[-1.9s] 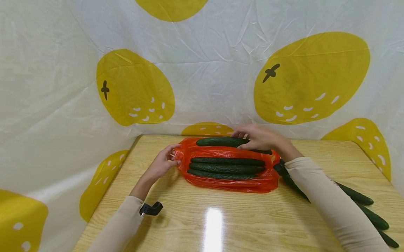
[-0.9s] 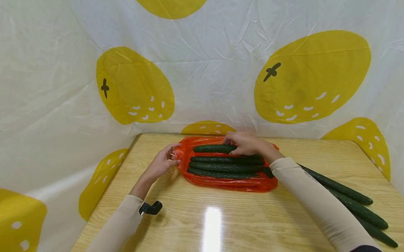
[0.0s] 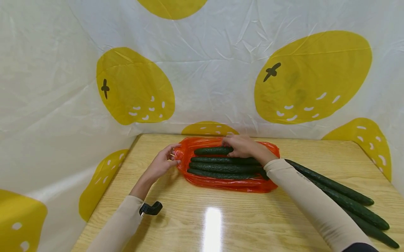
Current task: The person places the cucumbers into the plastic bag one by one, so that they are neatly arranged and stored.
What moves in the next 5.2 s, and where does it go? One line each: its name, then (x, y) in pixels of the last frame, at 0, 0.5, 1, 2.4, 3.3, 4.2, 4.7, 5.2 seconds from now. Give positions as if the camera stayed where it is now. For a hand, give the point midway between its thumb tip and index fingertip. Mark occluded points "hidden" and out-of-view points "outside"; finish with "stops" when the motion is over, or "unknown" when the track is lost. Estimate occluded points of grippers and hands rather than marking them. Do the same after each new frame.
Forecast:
right hand: (228, 152) (229, 153) (234, 153) (271, 157) (300, 172) (324, 176) (326, 179) (326, 181)

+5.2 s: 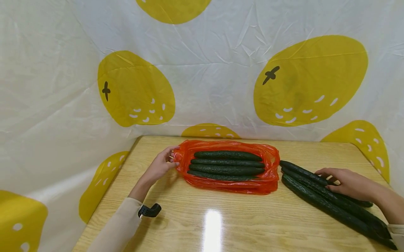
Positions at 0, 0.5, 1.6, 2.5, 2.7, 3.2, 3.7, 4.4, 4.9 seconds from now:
smooth dark green cucumber: (326, 183) (326, 183) (326, 182) (324, 177) (321, 174) (310, 165) (294, 159) (272, 154) (261, 154)
right hand: (324, 183) (324, 182) (326, 182) (323, 178) (321, 176) (313, 166) (298, 160) (280, 157) (270, 156)

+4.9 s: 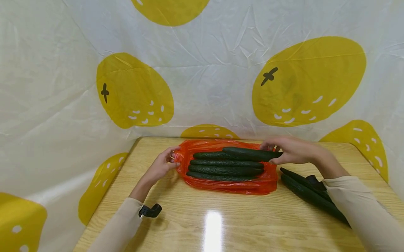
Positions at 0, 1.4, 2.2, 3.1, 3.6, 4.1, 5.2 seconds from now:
smooth dark green cucumber: (259, 155) (229, 162) (224, 170) (224, 173) stops
right hand: (269, 157) (240, 164) (231, 171) (230, 175) (242, 172) (262, 172) (299, 171)

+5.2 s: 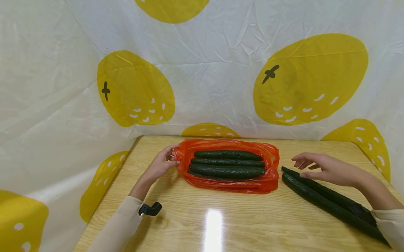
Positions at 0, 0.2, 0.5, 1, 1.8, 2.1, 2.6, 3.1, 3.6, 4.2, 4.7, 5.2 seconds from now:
long tapered dark green cucumber: (333, 195) (333, 195) (333, 195) (333, 195) (333, 195) (333, 195) (332, 194) (333, 194) (332, 194) (329, 187) (322, 173) (310, 164)
right hand: (301, 169) (305, 171) (311, 174) (320, 181) (329, 189) (333, 192) (332, 191) (335, 193) (335, 191) (335, 184) (329, 173) (317, 164)

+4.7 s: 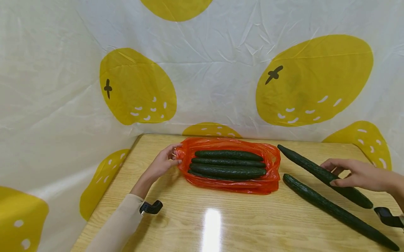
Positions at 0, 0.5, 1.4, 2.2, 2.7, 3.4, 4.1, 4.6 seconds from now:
long tapered dark green cucumber: (326, 176) (314, 166) (285, 156) (264, 152) (252, 154) (239, 156) (234, 159) (230, 161)
right hand: (331, 175) (319, 166) (291, 158) (271, 155) (261, 155) (249, 158) (242, 161) (237, 163)

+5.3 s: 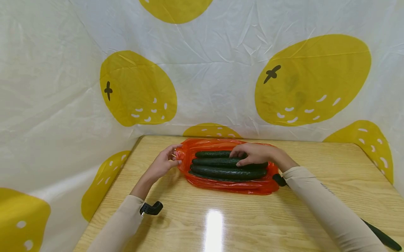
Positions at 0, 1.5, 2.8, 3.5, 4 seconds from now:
right hand: (237, 162) (280, 167) (316, 185) (323, 192) (324, 196)

